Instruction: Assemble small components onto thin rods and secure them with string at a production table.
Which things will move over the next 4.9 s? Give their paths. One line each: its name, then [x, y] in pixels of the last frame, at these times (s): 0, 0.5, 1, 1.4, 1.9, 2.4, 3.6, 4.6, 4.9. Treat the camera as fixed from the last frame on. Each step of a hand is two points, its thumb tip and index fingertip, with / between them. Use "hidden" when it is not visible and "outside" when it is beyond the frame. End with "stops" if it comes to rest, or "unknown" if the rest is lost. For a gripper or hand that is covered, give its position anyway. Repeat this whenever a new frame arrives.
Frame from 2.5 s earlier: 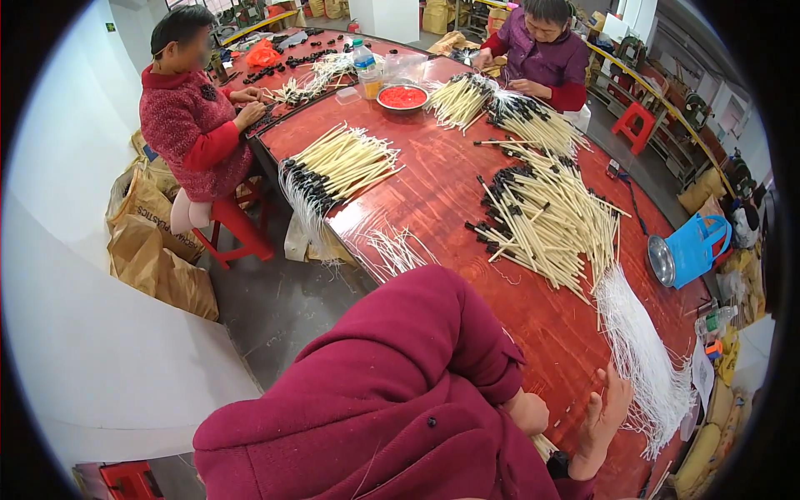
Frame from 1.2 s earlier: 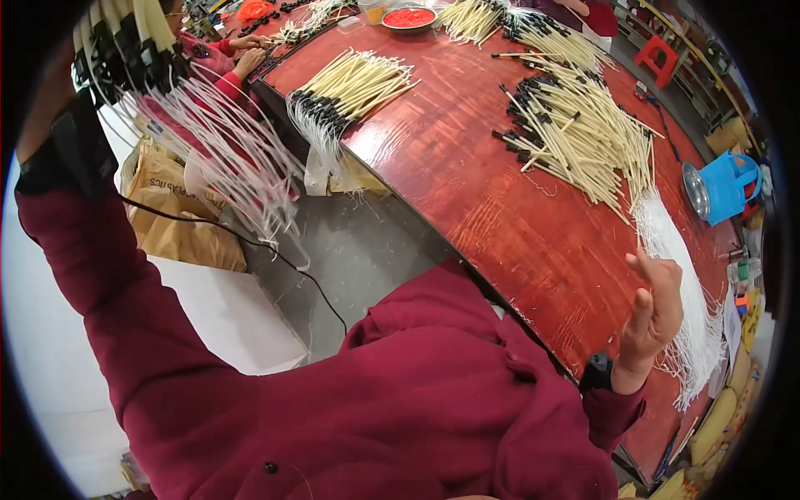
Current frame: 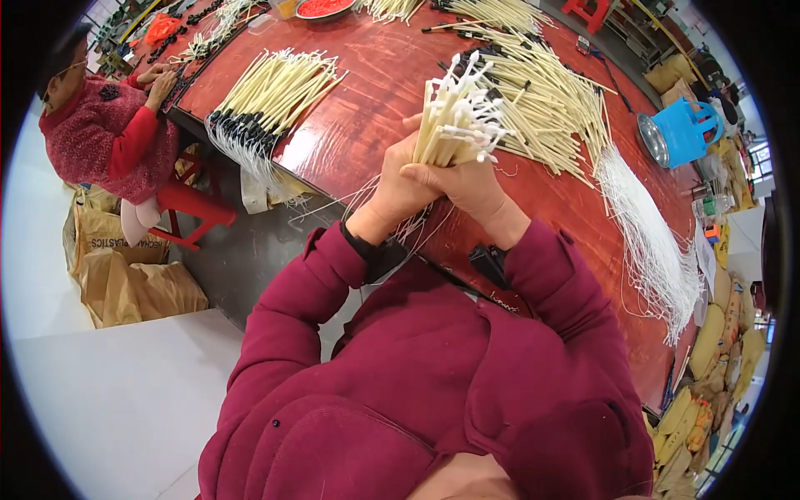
bundle of cream rods with white strings: [444, 144] [440, 138] [441, 138] [424, 119] [153, 101] [227, 70] [248, 75] [233, 80] [233, 80]
left hand: [453, 163]/[454, 137] [446, 168]/[451, 152] [447, 167]/[449, 153] [438, 165]/[441, 150] [193, 123]/[189, 114] [229, 88]/[222, 88] [259, 87]/[248, 66] [255, 64]/[231, 56] [446, 120]/[460, 98]
right hand: [405, 169]/[414, 124] [399, 177]/[406, 136] [402, 168]/[413, 134] [396, 171]/[408, 139] [421, 216]/[428, 170] [410, 231]/[409, 185] unknown

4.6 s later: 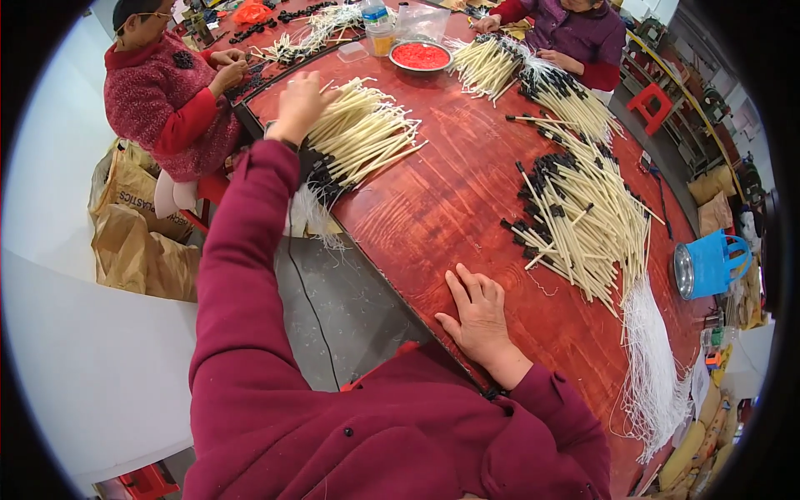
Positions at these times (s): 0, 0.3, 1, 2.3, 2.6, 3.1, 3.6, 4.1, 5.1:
white string: hidden hidden hidden [604, 404] [603, 403] [589, 385] [584, 381] [563, 380] [598, 409]
left hand: [342, 94]/[320, 75] [531, 267]/[549, 246] unknown
right hand: [440, 316]/[451, 272] [441, 314]/[455, 272] [564, 399]/[592, 364] [582, 426]/[609, 415] [575, 424]/[610, 410] [580, 430]/[608, 418] [575, 433]/[607, 421] [582, 436]/[610, 422] [564, 386]/[567, 381]

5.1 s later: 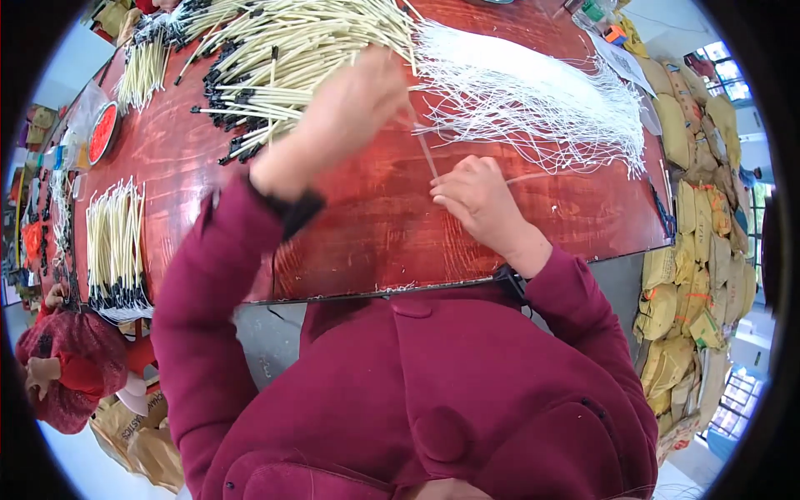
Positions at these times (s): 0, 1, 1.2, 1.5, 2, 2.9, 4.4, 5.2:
white string: [506, 182] [443, 205] [441, 203] [438, 205] [440, 202] [435, 196] hidden [446, 232]
cream rod with black tip: hidden hidden hidden hidden [238, 106] [218, 257] [251, 234] [288, 229]
left hand: [393, 95]/[389, 91] [325, 216]/[322, 216] [326, 212]/[322, 212] [316, 195]/[306, 185] [299, 91]/[303, 90] [278, 216]/[281, 204] [306, 212]/[308, 204] [355, 212]/[359, 205]
right hand: [439, 201]/[436, 194] [483, 258]/[487, 198] [485, 256]/[490, 196] [485, 254]/[489, 196] [483, 252]/[492, 194] [474, 246]/[485, 189] unknown

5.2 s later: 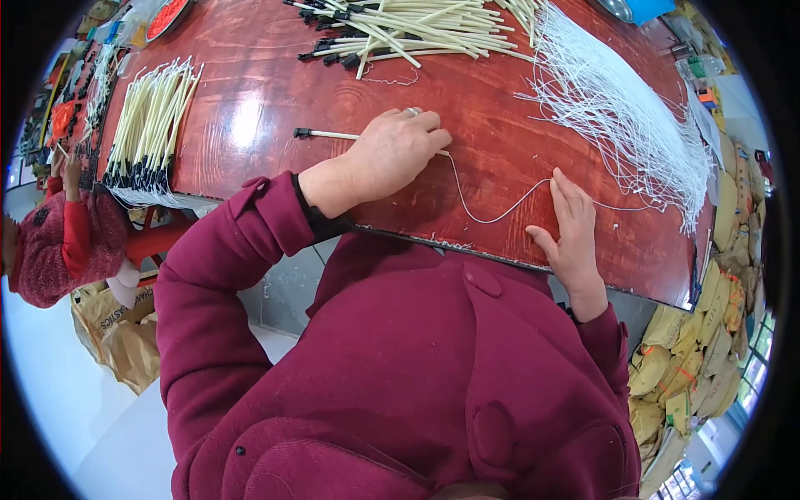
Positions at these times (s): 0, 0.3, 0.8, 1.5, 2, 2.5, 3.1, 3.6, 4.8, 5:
white string: [515, 207] [515, 207] [520, 176] [585, 204] [594, 207] [594, 211] [424, 201] [265, 190] stops
cream rod with black tip: [372, 140] [372, 144] [340, 141] [460, 167] [456, 166] [466, 175] [508, 242] stops
left hand: [431, 154]/[437, 148] [447, 165]/[451, 155] [411, 158]/[409, 146] [517, 194]/[518, 183] [386, 158]/[379, 139] [381, 169]/[379, 153] [373, 187]/[378, 161] [507, 145]/[508, 128] [415, 185]/[417, 182] [412, 182]/[411, 177]

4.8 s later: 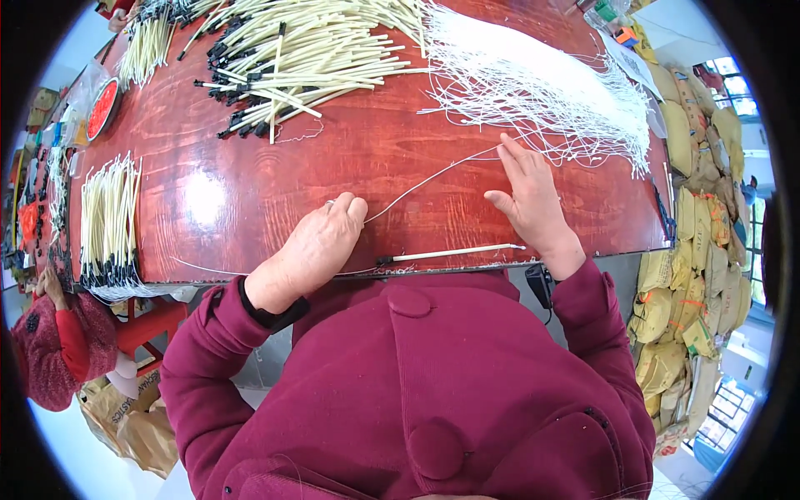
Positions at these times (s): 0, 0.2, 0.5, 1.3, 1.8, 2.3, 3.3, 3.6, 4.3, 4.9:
white string: [444, 170] [441, 165] [439, 167] [439, 176] [435, 176] [429, 173] [421, 172] [418, 166] [413, 151] [418, 160]
cream rod with black tip: hidden hidden hidden hidden [280, 107] [258, 157] [253, 226] [256, 224] [283, 212] [279, 215]
left hand: [349, 224]/[351, 221] [347, 222]/[344, 218] [346, 221]/[342, 216] [324, 175]/[314, 164] [324, 82]/[331, 75] [326, 144]/[336, 128] [305, 203]/[303, 197] [311, 200]/[311, 194] [321, 186]/[330, 170] [328, 187]/[363, 155]
right hand: [481, 199]/[496, 151] [493, 197]/[507, 154] [478, 189]/[490, 144] [494, 201]/[495, 167] [497, 198]/[494, 167] [495, 196]/[494, 163] [487, 201]/[489, 162] [488, 202]/[488, 162] [485, 209]/[482, 170] [484, 210]/[481, 171]

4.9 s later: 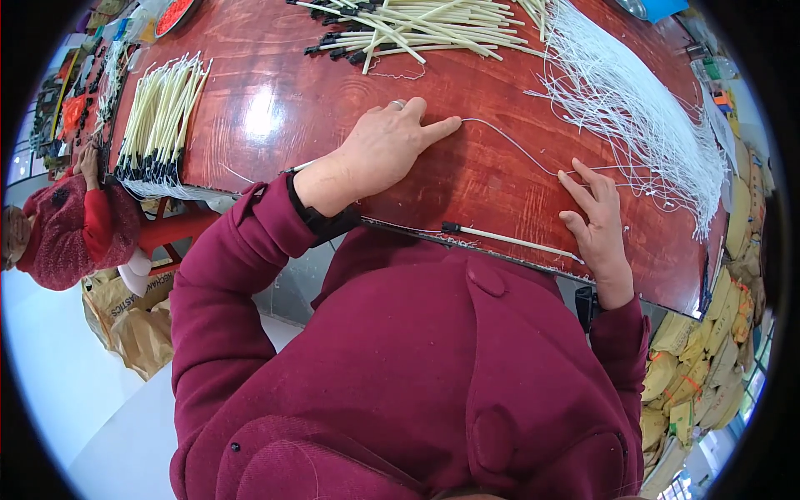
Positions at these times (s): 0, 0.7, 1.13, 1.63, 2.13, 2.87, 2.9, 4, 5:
white string: [510, 139] [512, 158] [586, 156] [546, 172] [560, 159] [544, 143] [549, 144] [540, 164] [544, 170]
cream rod with black tip: [350, 149] [358, 148] [467, 152] [462, 153] [455, 155] [439, 158] [443, 158] [430, 140] [449, 149]
left hand: [410, 136]/[455, 115] [413, 144]/[418, 133] [528, 182]/[529, 168] [468, 164]/[469, 151] [476, 159]/[478, 155] [502, 162]/[504, 153] [505, 162]/[508, 153] [515, 164]/[512, 157] [525, 181]/[532, 167]
right hand: [557, 212]/[564, 172] [548, 216]/[555, 170] [526, 215]/[545, 158] [541, 196]/[548, 149] [534, 227]/[542, 184] [538, 203]/[556, 155] [542, 200]/[559, 153] [542, 180]/[549, 168] [542, 177]/[541, 174]

